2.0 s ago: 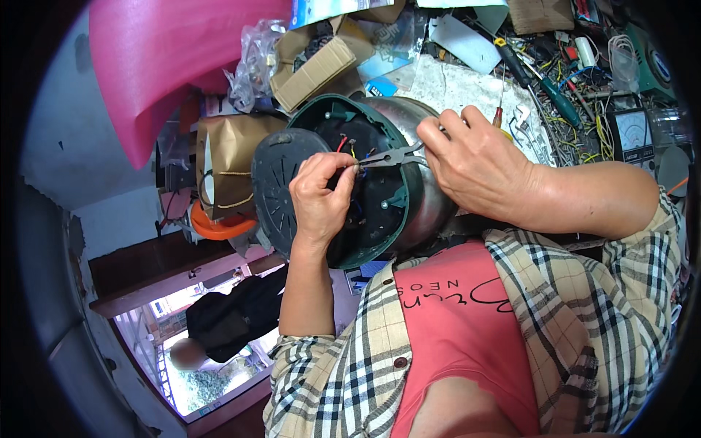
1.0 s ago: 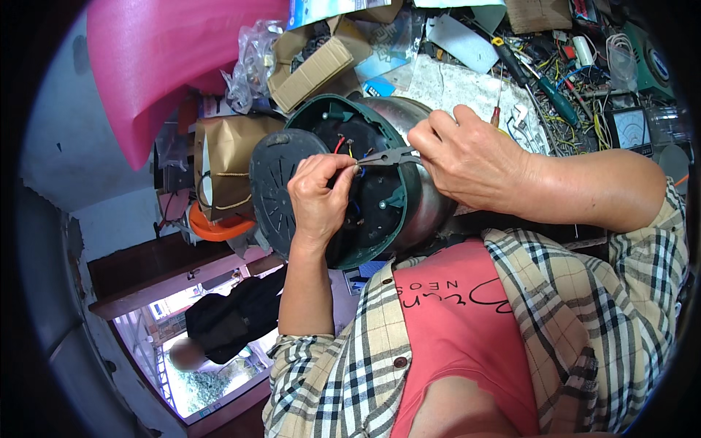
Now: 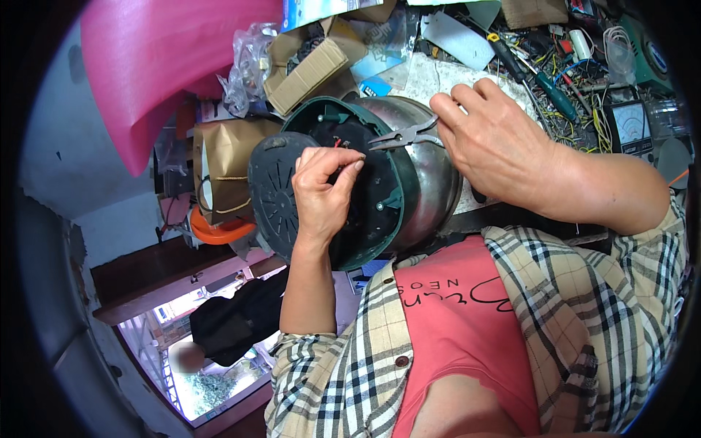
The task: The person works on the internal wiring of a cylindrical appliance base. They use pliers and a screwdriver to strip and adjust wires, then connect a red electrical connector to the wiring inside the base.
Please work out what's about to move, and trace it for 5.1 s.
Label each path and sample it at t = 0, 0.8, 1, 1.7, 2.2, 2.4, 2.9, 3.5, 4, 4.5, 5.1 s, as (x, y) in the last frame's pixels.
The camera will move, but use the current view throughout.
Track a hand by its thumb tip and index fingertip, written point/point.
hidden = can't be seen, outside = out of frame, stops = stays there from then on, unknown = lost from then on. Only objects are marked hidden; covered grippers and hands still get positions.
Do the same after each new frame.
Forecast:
silver needle-nose pliers: (407, 136) (402, 155) (404, 154) (406, 156) (403, 159) (403, 158) (403, 158) (403, 162) (404, 162) (406, 155) (444, 122)
right hand: (453, 143)/(458, 128) (452, 162)/(460, 151) (453, 161)/(460, 150) (454, 165)/(457, 148) (452, 167)/(457, 152) (449, 165)/(455, 151) (449, 165)/(453, 151) (454, 171)/(459, 156) (458, 170)/(461, 154) (460, 164)/(462, 146) (484, 149)/(484, 145)

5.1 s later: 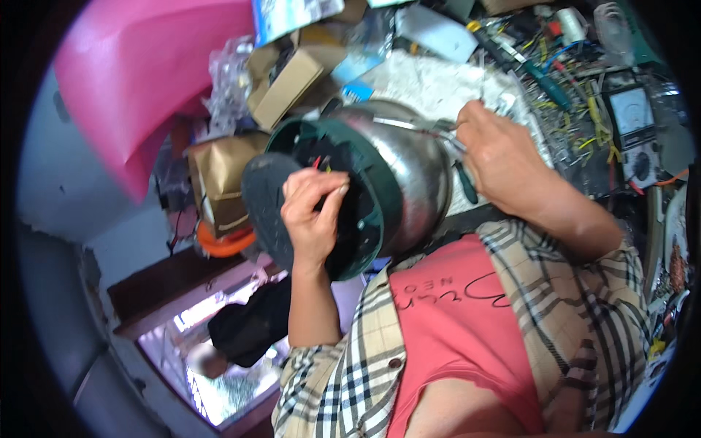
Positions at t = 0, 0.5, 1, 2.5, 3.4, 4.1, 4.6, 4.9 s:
silver needle-nose pliers: (425, 128) (503, 76) (518, 89) stops
left hand: (343, 191)/(342, 187) (337, 176)/(333, 162) (417, 203)/(408, 211) (474, 6)/outside outside outside outside outside
right hand: (470, 151)/(470, 147) (523, 102)/(531, 94) (535, 130)/(541, 120) (548, 197)/(552, 192) (573, 184)/(573, 181) (573, 195)/(571, 190) stops

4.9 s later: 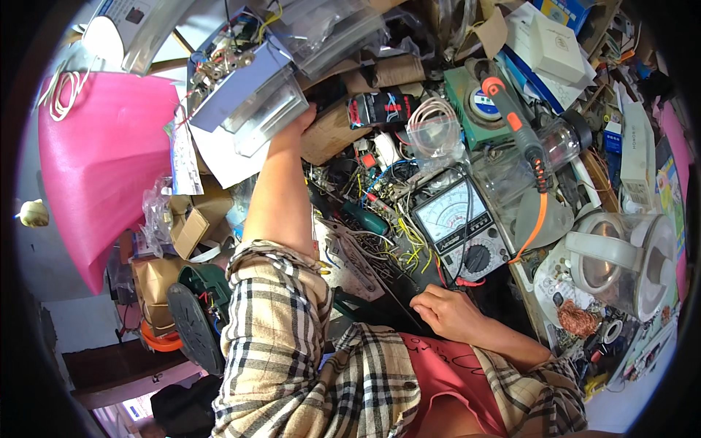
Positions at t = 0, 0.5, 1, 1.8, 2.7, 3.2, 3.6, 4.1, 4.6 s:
red three-pin connector: hidden (289, 131) (279, 207) (288, 301) (296, 298) (286, 299) (282, 303) (295, 299) (297, 306)
left hand: (307, 103)/(298, 89) (293, 140)/(284, 121) (272, 221)/(283, 198) (282, 306)/(293, 281) (292, 310)/(298, 294) (271, 297)/(292, 301) (272, 294)/(292, 301) (285, 304)/(294, 287) (288, 303)/(299, 295)
right hand: (418, 311)/(415, 306) (418, 307)/(417, 304) (409, 315)/(406, 316) (302, 311)/(284, 293) (303, 308)/(301, 291) (299, 313)/(290, 292) (293, 314)/(273, 297) (297, 307)/(292, 294) (307, 311)/(282, 298)

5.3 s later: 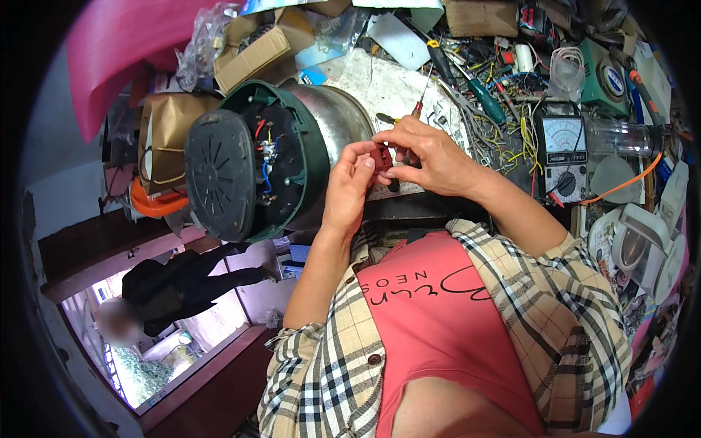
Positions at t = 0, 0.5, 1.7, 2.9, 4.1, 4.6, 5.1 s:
red three-pin connector: (381, 159) (380, 159) (292, 113) (291, 116) (294, 121) (290, 121) (288, 123)
left hand: (370, 155)/(378, 146) (374, 166)/(375, 151) (288, 125)/(282, 108) (286, 129)/(280, 109) (289, 132)/(283, 114) (286, 136)/(275, 118) (253, 150)/(250, 141)
right hand: (390, 177)/(379, 141) (391, 176)/(376, 144) (304, 129)/(288, 98) (310, 155)/(301, 108) (308, 161)/(300, 108) (306, 161)/(294, 106) (312, 156)/(293, 117)

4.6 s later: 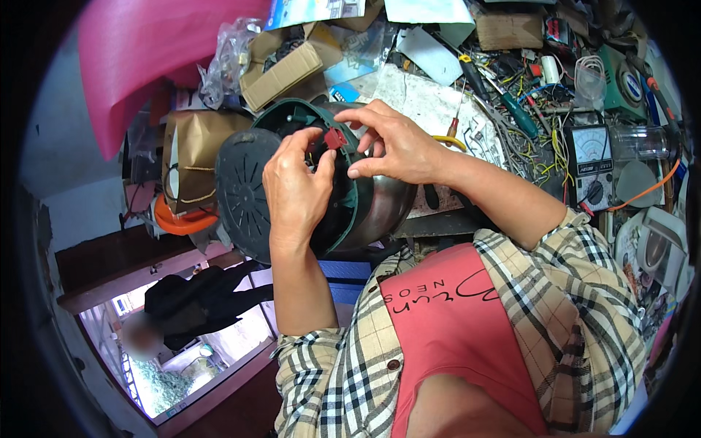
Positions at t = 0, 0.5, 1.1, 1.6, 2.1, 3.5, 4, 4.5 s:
red three-pin connector: (334, 138) (334, 140) (357, 120) (363, 117) (354, 136) (350, 141) stops
blue wire: hidden (311, 176) (311, 176) (344, 146) (336, 159) stops
left hand: (331, 152)/(319, 135) (297, 167)/(294, 158) (297, 154)/(293, 150) (346, 140)/(345, 136) (337, 154)/(334, 152) (332, 159)/(330, 154) (337, 161)/(333, 158) (340, 159)/(338, 156)
right hand: (352, 177)/(338, 123) (359, 173)/(338, 134) (373, 128)/(371, 110) (376, 125)/(372, 108) (369, 150)/(366, 130) (364, 158)/(361, 139) stops

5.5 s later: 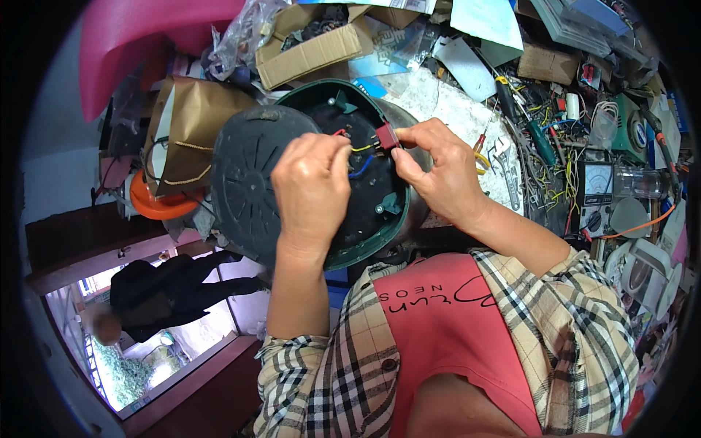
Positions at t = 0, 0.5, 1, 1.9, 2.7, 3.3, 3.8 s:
black round vented base cover: (261, 182) (261, 182) (261, 182) (287, 194) (301, 191) (266, 166) (266, 166)
left hand: (344, 147)/(342, 144) (356, 135)/(354, 130) (361, 141)/(358, 140) (320, 128)/(323, 115) (327, 131)/(328, 128) (346, 144)/(346, 139) (352, 142)/(349, 141)
right hand: (398, 155)/(399, 137) (397, 150)/(398, 128) (395, 154)/(397, 135) (397, 152)/(394, 132) (385, 154)/(386, 140) (381, 156)/(384, 139) (387, 155)/(388, 136)

